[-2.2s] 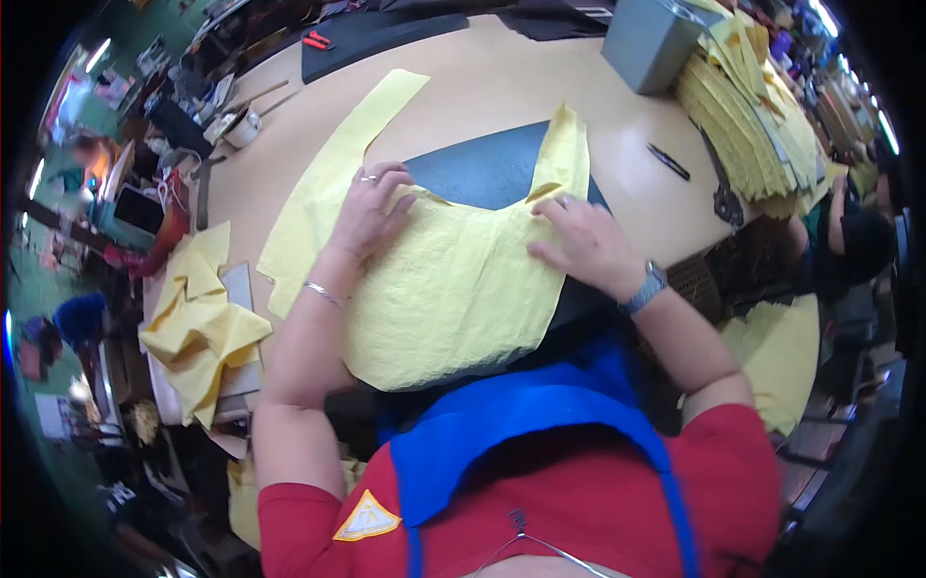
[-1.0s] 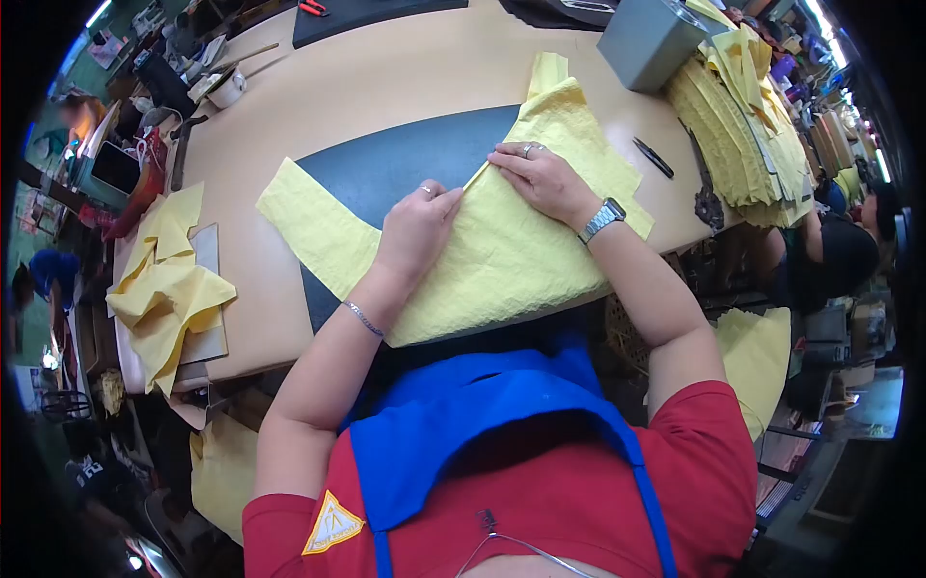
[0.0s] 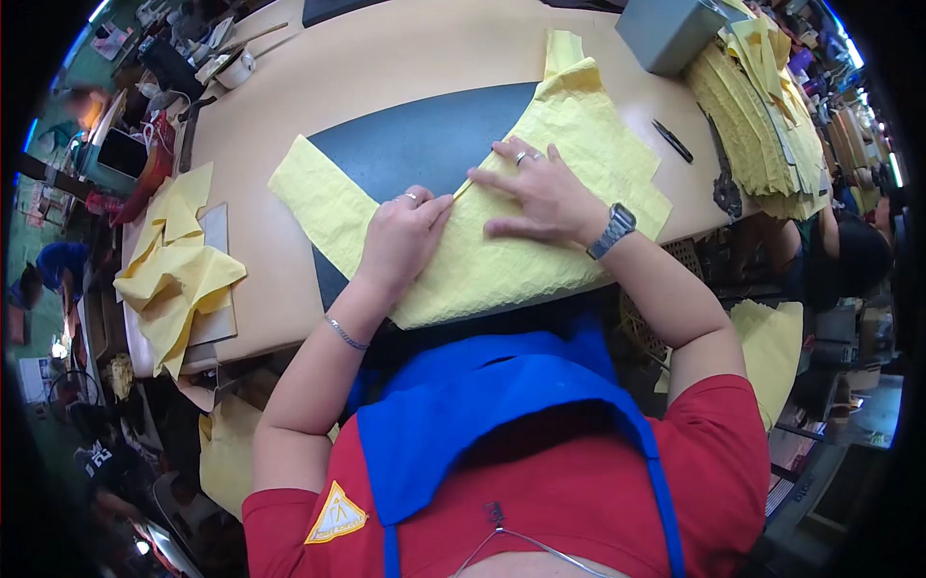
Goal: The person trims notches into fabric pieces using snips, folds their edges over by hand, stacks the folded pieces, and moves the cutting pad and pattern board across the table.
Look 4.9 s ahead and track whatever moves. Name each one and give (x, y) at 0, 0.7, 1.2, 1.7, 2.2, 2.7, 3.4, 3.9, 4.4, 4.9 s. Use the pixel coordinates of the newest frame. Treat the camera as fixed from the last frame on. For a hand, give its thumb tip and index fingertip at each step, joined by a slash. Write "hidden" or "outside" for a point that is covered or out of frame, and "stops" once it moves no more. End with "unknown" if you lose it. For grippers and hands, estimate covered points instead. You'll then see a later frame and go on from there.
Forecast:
yellow fabric piece: (514, 253) (508, 275) (545, 186) (543, 183) (464, 223) (196, 443) (228, 465) stops
yellow fabric piece: (174, 275) (174, 275) (174, 275) (174, 275) (174, 275) (174, 275) (174, 275) (195, 249) (424, 224) (428, 208)
left hand: (445, 209)/(448, 201) (424, 216)/(424, 213) (390, 228)/(395, 226) (371, 226)/(376, 226) (348, 296)/(311, 271) (137, 527)/(135, 511) (182, 395)/(178, 400) (266, 194)/(257, 182) (327, 321)/(332, 308) (352, 237)/(340, 234)
right hand: (486, 234)/(479, 171) (461, 241)/(456, 195) (456, 269)/(434, 214) (438, 283)/(408, 222) (401, 292)/(393, 211) (458, 138)/(445, 120) (447, 157)/(441, 139) (447, 148)/(441, 131) (526, 128)/(535, 111) (504, 98)/(500, 90)

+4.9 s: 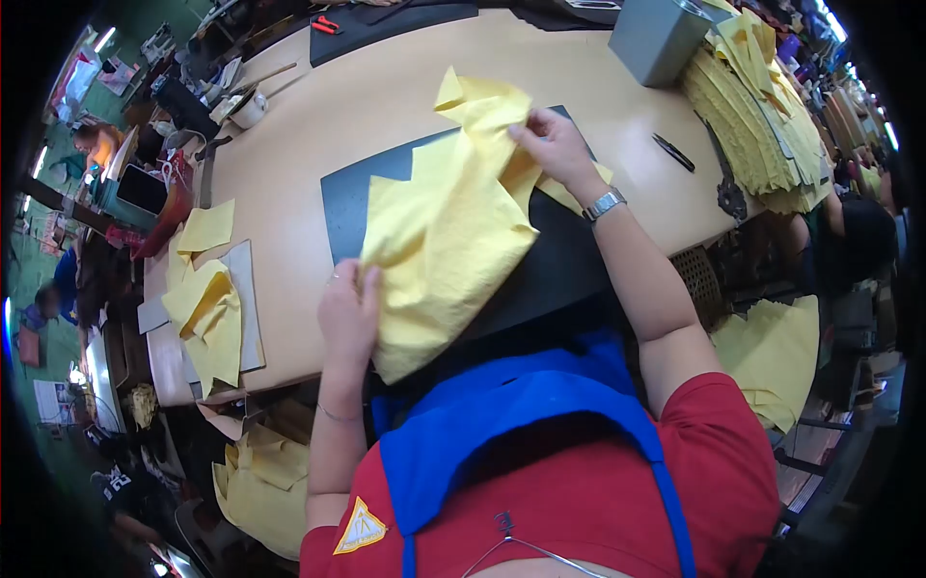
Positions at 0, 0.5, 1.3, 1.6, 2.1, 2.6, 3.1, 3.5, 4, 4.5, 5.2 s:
yellow fabric piece: (446, 238) (425, 260) (440, 379) (384, 387) (440, 304) (444, 145) (445, 131) (443, 127) (440, 143) (427, 156) (427, 157)
black thread snips: (674, 152) (674, 152) (674, 152) (674, 152) (674, 152) (674, 152) (674, 152) (674, 152) (670, 154) (609, 175) (440, 243)
left hand: (376, 270)/(364, 267) (350, 298)/(353, 273) (324, 480)/(314, 412) (228, 436)/(226, 414) (227, 404)/(240, 342) (344, 203)/(305, 189) (398, 190)/(392, 155) (415, 182)/(410, 155) (348, 241)/(331, 237) (383, 260)/(380, 245) (376, 264)/(368, 242)
right hand: (510, 129)/(505, 121) (533, 156)/(536, 114) (580, 361)/(549, 352) (660, 359)/(503, 213) (603, 172)/(594, 174) (534, 183)/(528, 148) (470, 202)/(468, 169) (449, 203)/(443, 195) (671, 160)/(675, 150) (512, 169)/(497, 180) (429, 227)/(417, 255)

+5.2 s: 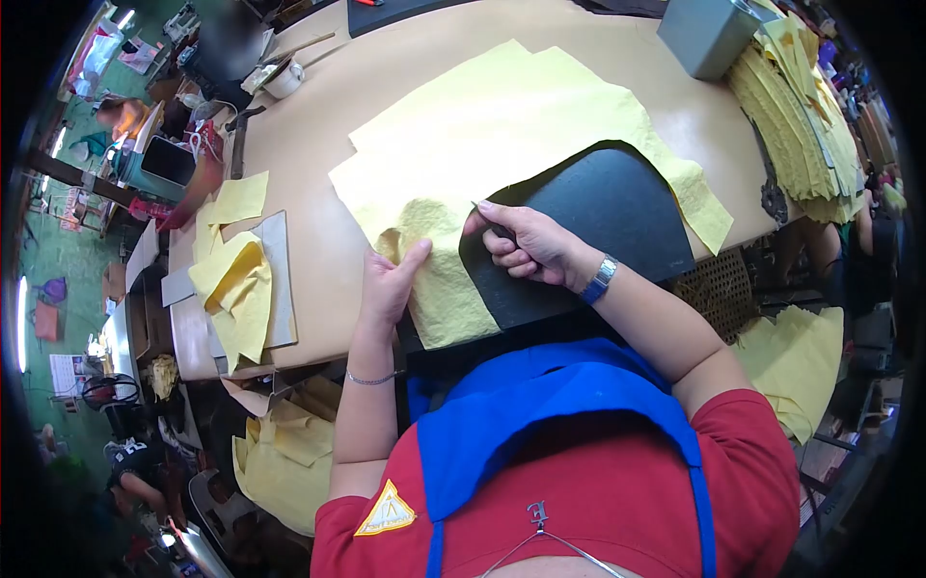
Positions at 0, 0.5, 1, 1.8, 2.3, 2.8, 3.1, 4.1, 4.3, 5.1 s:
yellow fabric piece: (477, 133) (477, 136) (476, 136) (432, 138) (423, 150) (422, 151) (419, 151) (412, 154) (441, 178) (419, 229)
black thread snips: (495, 223) (497, 229) (495, 233) (543, 191) (567, 170) (561, 167) (564, 169) (697, 137) (712, 151) (712, 151)
left hand: (425, 241)/(417, 218) (425, 242)/(418, 220) (425, 240)/(418, 220) (505, 176)/(505, 162) (518, 158)/(515, 156) (519, 157)/(516, 155) (517, 157)/(515, 154) (474, 219)/(466, 143) (488, 111)/(419, 82) (548, 248)/(537, 186)
right hand: (484, 205)/(470, 233) (486, 209)/(473, 242) (481, 212)/(472, 246) (552, 150)/(536, 165) (564, 149)/(541, 163) (561, 147)/(541, 160) (561, 150)/(541, 162) (682, 130)/(692, 118) (558, 223)/(576, 164) (679, 187)/(672, 169)

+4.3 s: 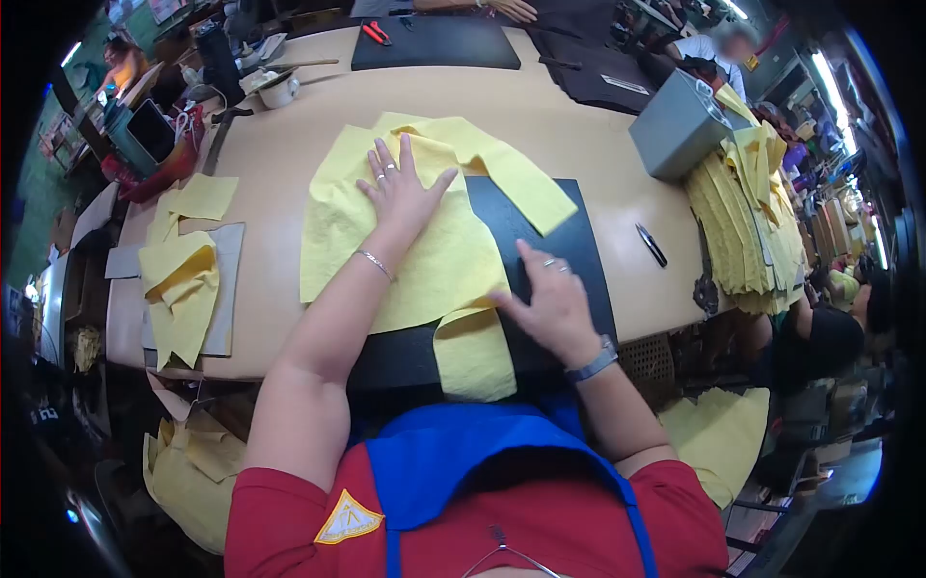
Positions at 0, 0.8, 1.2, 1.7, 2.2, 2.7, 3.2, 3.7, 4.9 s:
yellow fabric piece: (398, 231) (370, 276) (456, 307) (464, 317) (463, 319) (452, 308) (444, 305) (442, 312) (533, 321)
left hand: (456, 179)/(402, 136) (484, 315)/(485, 257) (536, 295)/(524, 262) (504, 260)/(512, 260) (502, 263)/(512, 261) (468, 233)/(475, 231) (466, 230)/(471, 227) (413, 251)/(419, 223) (478, 289)/(482, 278)
right hand: (497, 294)/(524, 244) (614, 277)/(611, 260) (562, 263)/(549, 247) (560, 278)/(556, 274) (543, 287)/(537, 271) (536, 284)/(525, 264) (518, 267)/(500, 249) (572, 304)/(574, 291) (536, 268)/(528, 248)

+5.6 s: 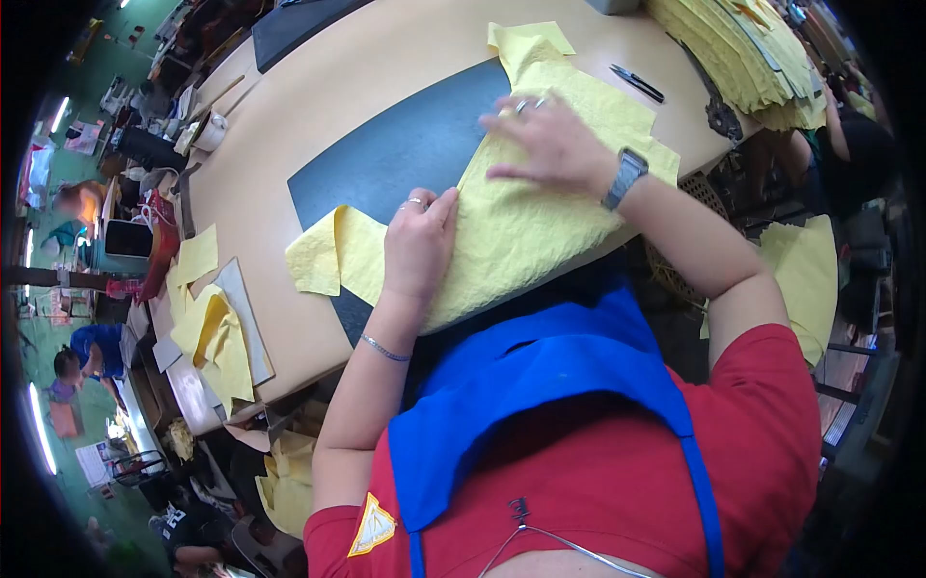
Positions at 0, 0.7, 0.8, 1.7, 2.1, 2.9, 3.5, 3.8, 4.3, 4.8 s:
yellow fabric piece: (528, 210) (532, 210) (535, 195) (529, 189) (515, 191) (198, 513) (280, 524) (285, 485) stops
yellow fabric piece: (213, 332) (213, 332) (213, 332) (213, 332) (213, 332) (213, 332) (213, 332) (213, 332) (202, 300) (311, 256)
left hand: (454, 203)/(453, 194) (433, 233)/(433, 225) (432, 233)/(434, 222) (388, 249)/(390, 249) (371, 248)/(377, 245) (195, 464)/(200, 445) (216, 494)/(222, 498) (224, 414)/(226, 424) (307, 261)/(306, 255) (327, 365)/(320, 360)
right hand: (491, 181)/(489, 120) (481, 245)/(468, 170) (468, 252)/(457, 183) (453, 284)/(422, 231) (433, 295)/(399, 237) (396, 243)/(369, 197) (428, 212)/(411, 193) (426, 215)/(410, 195) (412, 254)/(372, 215) (479, 255)/(475, 244)

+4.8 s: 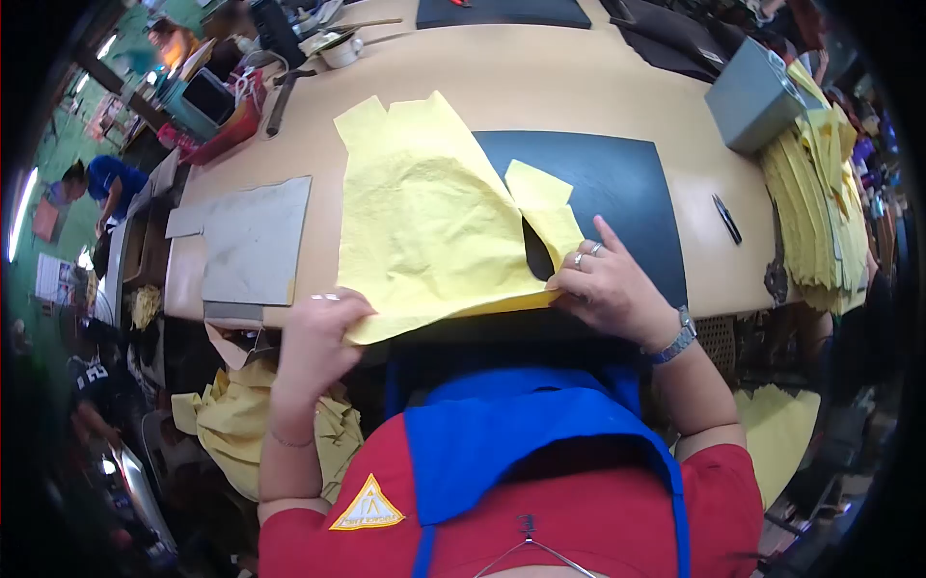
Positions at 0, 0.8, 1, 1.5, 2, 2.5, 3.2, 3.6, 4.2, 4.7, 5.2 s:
yellow fabric piece: (434, 224) (662, 118) (645, 171) (524, 242) (552, 171) (563, 150) (589, 155) (582, 141) (559, 142) stops
black thread snips: (726, 218) (726, 218) (726, 218) (726, 218) (726, 218) (726, 218) (726, 224) (684, 225) (572, 230) (568, 224) (563, 222)
left hand: (369, 326)/(365, 319) outside (374, 15)/outside (449, 257)/(434, 208) (532, 273)/(546, 242) (449, 295)/(460, 299) (506, 234)/(476, 227) (500, 179)/(499, 184) (492, 206)/(497, 194) stops
right hand: (560, 300)/(563, 290) (830, 126)/(834, 126) (677, 339)/(698, 307) (553, 233)/(565, 192) (562, 167)/(576, 130) (582, 149)/(592, 116) (723, 228)/(729, 219) (673, 197)/(659, 195) (568, 208)/(540, 226) stops

